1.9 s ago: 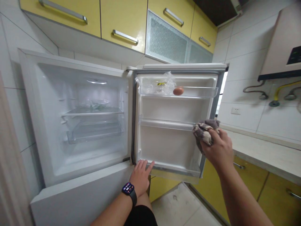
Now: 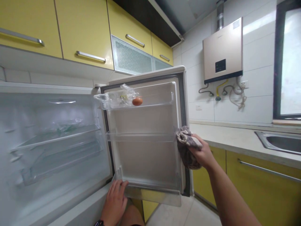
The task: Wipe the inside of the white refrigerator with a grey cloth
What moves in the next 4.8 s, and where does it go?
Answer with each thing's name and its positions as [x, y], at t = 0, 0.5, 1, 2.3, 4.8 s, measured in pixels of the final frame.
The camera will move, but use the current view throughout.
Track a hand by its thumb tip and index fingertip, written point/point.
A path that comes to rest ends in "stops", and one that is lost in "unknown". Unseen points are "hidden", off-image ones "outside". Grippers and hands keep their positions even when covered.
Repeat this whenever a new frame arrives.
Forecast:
grey patterned cloth: [188, 148] [190, 147] [189, 82] [191, 194] [168, 188]
white upper refrigerator door: [146, 137] [140, 132] [142, 134] [140, 134] [150, 128]
left hand: [120, 196]/[127, 183] [122, 194]/[129, 182] [120, 195]/[126, 184] [124, 194]/[128, 183] [116, 192]/[123, 174]
right hand: [186, 146]/[185, 137] [193, 144]/[195, 138] [193, 74]/[194, 70] [190, 187]/[193, 180] [165, 195]/[167, 188]

